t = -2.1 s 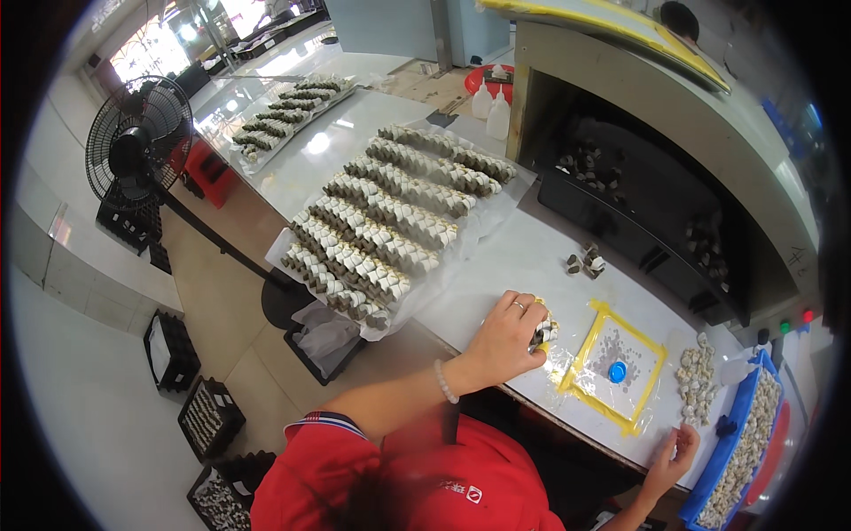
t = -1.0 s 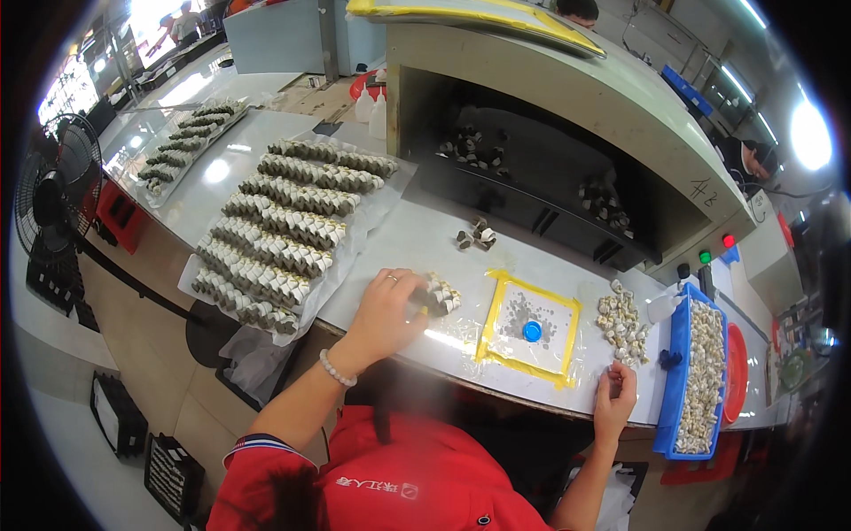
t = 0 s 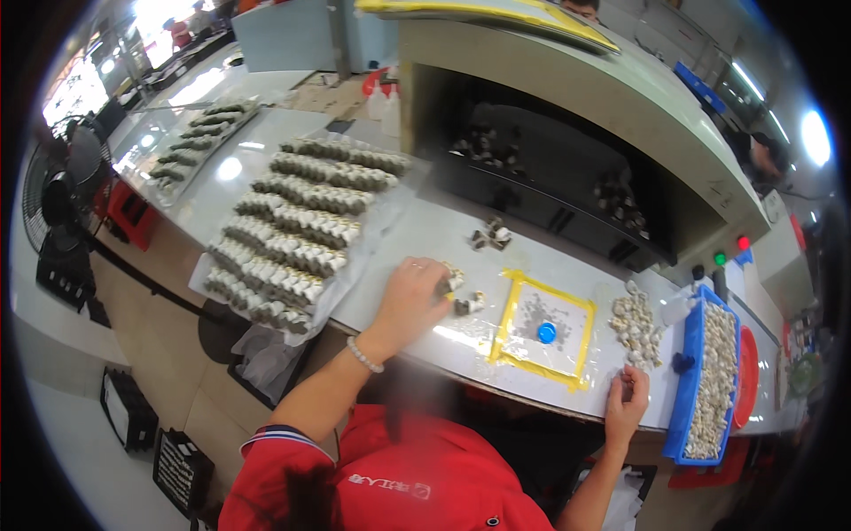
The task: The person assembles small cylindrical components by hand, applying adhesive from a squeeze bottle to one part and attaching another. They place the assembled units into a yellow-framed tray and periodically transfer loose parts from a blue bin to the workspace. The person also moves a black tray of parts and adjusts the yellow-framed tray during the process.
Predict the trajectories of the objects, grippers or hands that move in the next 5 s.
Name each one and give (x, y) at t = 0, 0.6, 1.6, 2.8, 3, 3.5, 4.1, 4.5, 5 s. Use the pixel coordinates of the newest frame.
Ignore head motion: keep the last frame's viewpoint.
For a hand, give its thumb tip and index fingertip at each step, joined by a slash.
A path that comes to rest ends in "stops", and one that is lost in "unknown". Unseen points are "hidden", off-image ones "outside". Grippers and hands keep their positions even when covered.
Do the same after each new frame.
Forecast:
bunch of assembled white and brown figurines: (445, 281) (197, 268) (188, 261) (264, 287) (266, 288) (264, 295) (243, 286) (232, 278) (243, 286)
left hand: (444, 298)/(446, 279) (207, 275)/(201, 262) (196, 265)/(189, 255) (248, 310)/(263, 300) (246, 308)/(265, 298) (250, 302)/(264, 291) (234, 291)/(244, 274) (221, 283)/(231, 262) (223, 286)/(239, 269)

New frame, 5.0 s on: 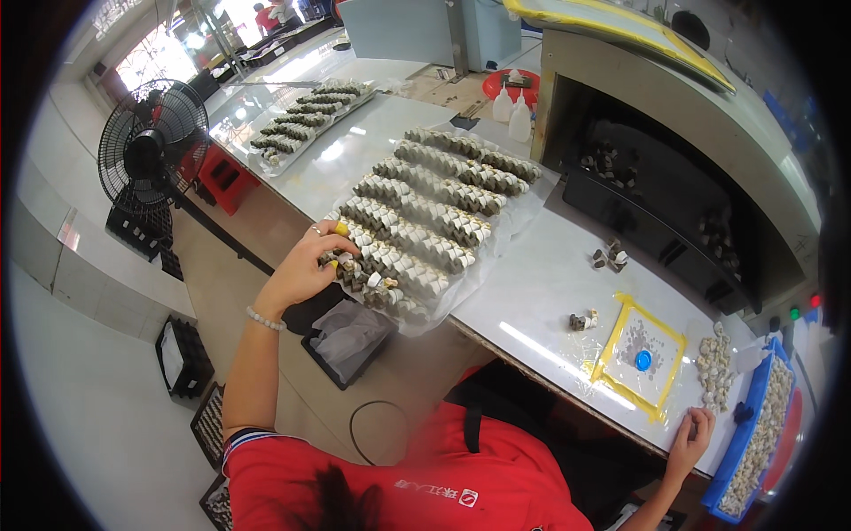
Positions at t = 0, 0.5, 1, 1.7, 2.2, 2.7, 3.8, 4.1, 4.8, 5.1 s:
lined tray filled with rows of figurines: (429, 223) (429, 223) (429, 223) (426, 222) (422, 222) (407, 211) (346, 144) (350, 136) (342, 134) (336, 126)
bunch of assembled white and brown figurines: (354, 269) (374, 280) (374, 280) hidden hidden hidden hidden hidden hidden hidden
left hand: (331, 266)/(352, 252) (344, 262)/(356, 230) (369, 264)/(360, 229) (340, 285)/(363, 276) (357, 283)/(367, 265) (325, 261)/(337, 246) (291, 189)/(299, 186) (380, 184)/(370, 152) (389, 158)/(394, 132) (381, 140)/(382, 115)

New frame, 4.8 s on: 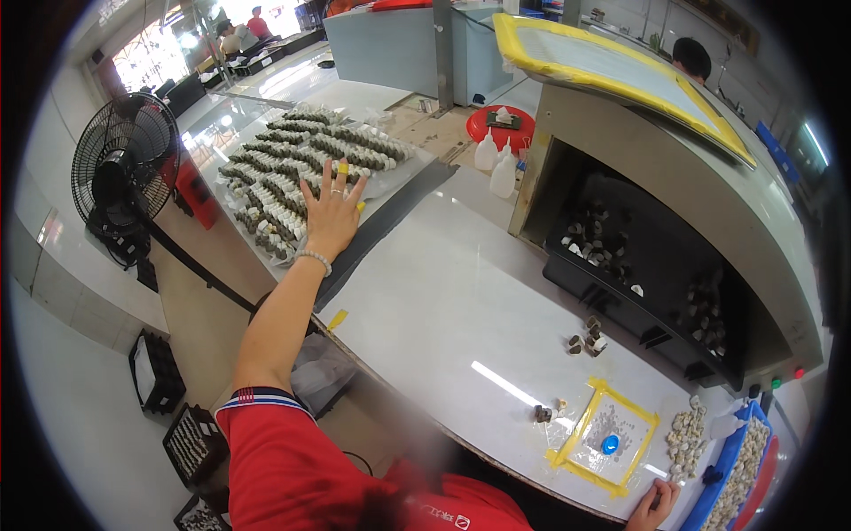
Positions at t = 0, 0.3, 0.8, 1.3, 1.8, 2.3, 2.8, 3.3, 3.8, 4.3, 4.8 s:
lined tray filled with rows of figurines: (306, 181) (300, 170) (280, 151) (275, 145) stops
empty metal tray with yellow taped rim: (622, 74) (622, 74) (622, 74) (622, 74) (625, 78) (620, 54) (367, 52) (363, 280) (407, 308) (426, 319) (438, 323)
left hand: (357, 205)/(364, 177) (351, 182)/(354, 154) (314, 164)/(316, 137) (310, 160)/(305, 135) (499, 44)/(484, 59) outside (165, 136)/(188, 127) (262, 319)/(269, 308) (354, 388)/(368, 387) (436, 420)/(452, 388) (472, 433)/(494, 398)

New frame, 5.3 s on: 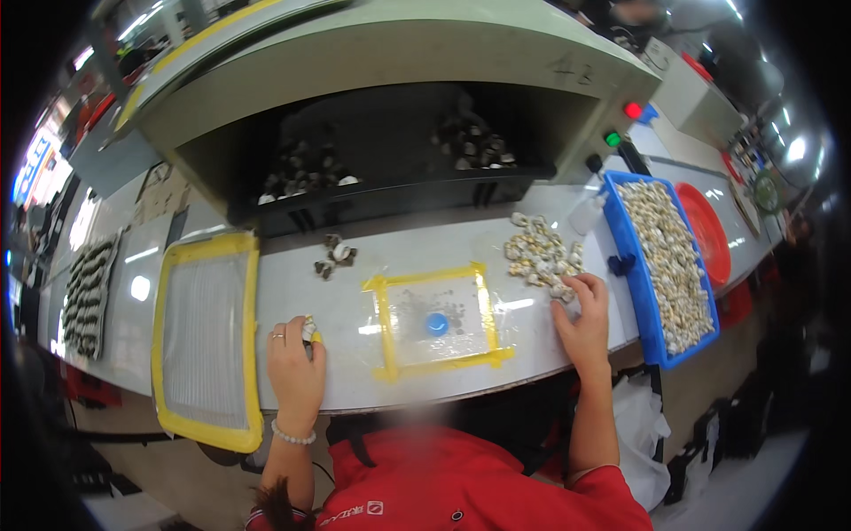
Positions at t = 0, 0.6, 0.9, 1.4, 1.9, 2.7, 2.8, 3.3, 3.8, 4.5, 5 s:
assembled white and brown figurine: (310, 335) (293, 335) stops
cluster of brown and white figurine bodies: (335, 256) (335, 256) (335, 256) (336, 256) (345, 301) stops
brown and white figurine body: hidden hidden hidden hidden hidden (329, 300) (326, 298) (392, 336) (410, 349) (414, 352) (422, 358)
small white and gold figurine head: hidden hidden hidden hidden (564, 296) (502, 322) (501, 322) (449, 328) (443, 327) (450, 327) (447, 349)
left hand: (310, 345)/(302, 320) (261, 351)/(250, 312) (254, 344)/(238, 307) (342, 281)/(346, 255) (336, 329)/(335, 289) (325, 317)/(328, 292) (322, 314)/(321, 290) (383, 343)/(384, 326) (404, 359)/(401, 341) (407, 361)/(403, 344) (410, 368)/(413, 350)
right hand: (556, 307)/(564, 283) (555, 305)/(561, 285) (554, 307)/(560, 286) (557, 317)/(566, 290) (563, 309)/(568, 292) (506, 335)/(503, 312) (507, 335)/(504, 315) (458, 337)/(445, 319) (457, 338)/(445, 324) (458, 337)/(445, 317) (451, 358)/(441, 339)

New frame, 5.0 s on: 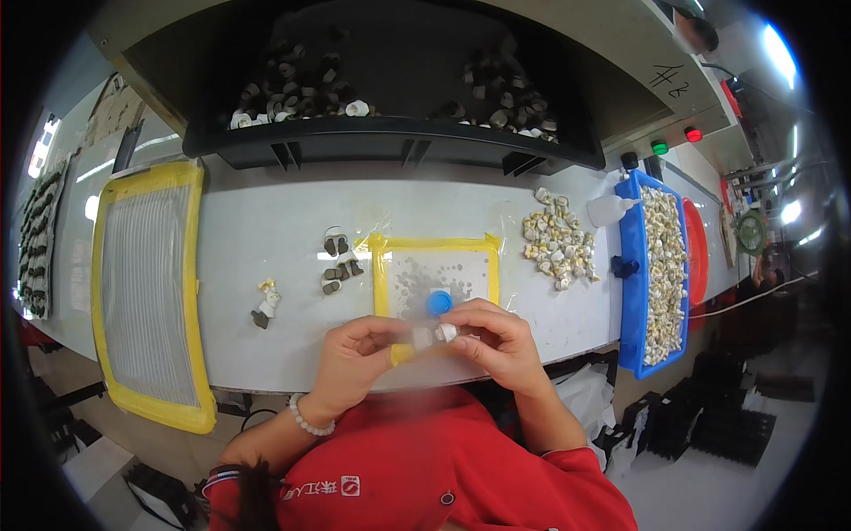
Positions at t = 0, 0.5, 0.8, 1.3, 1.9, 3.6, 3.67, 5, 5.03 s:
black plastic crate of parts: (395, 96) (395, 96) (395, 96) (395, 96) (396, 98) (433, 185) (437, 208) (405, 105) (401, 106)
brown and white figurine body: (418, 337) (419, 342) (414, 354) (279, 325) (274, 313) (257, 335) stops
small white and gold figurine head: (447, 332) (434, 341) (430, 348) (288, 304) (279, 298) hidden hidden (261, 314) (261, 314)
left hand: (403, 348)/(408, 327) (407, 352)/(412, 334) (395, 370)/(398, 349) (288, 336)/(267, 311) (285, 320)/(264, 296) (173, 214)/(181, 207) (166, 229)/(175, 223) (210, 308)/(197, 251) (212, 324)/(202, 273)
right hand: (451, 343)/(442, 319) (443, 349)/(433, 328) (458, 351)/(445, 320) (539, 307)/(544, 274) (585, 138)/(583, 136) (676, 328)/(668, 279) (691, 349)/(684, 295) (601, 186)/(597, 177) (604, 196)/(602, 182)

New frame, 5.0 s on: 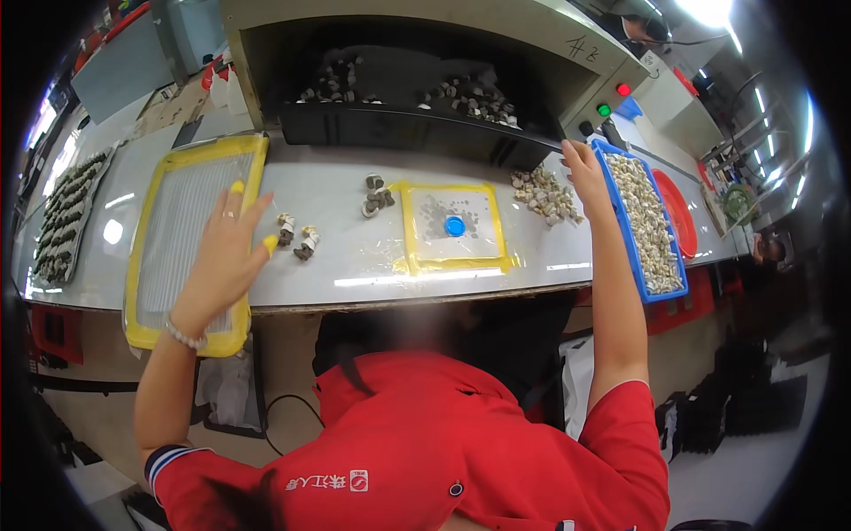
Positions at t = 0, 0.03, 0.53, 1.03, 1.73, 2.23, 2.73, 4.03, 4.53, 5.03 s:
empty metal tray with yellow taped rim: (194, 239) (191, 241) (162, 241) stops
assembled white and brown figurine: (285, 230) (285, 230) (285, 230) (285, 230) (285, 230) (285, 230) (285, 230) (285, 230) (286, 234) (291, 256)
left hand: (260, 236)/(257, 192) (258, 254)/(257, 210) (202, 282)/(198, 249) (263, 293)/(249, 275) (280, 287)/(270, 281) (293, 282)/(283, 275) (295, 281)/(286, 270) (231, 270)/(215, 238) (291, 251)/(286, 232) (309, 291)/(293, 264)
right hand: (561, 143)/(560, 143) (564, 148)/(564, 145) (544, 255)/(549, 237) (536, 259)/(542, 244) (545, 254)/(542, 243) (544, 249)/(541, 237) (542, 249)/(541, 240) (545, 251)/(544, 239) (544, 260)/(539, 247) (539, 278)/(536, 259)

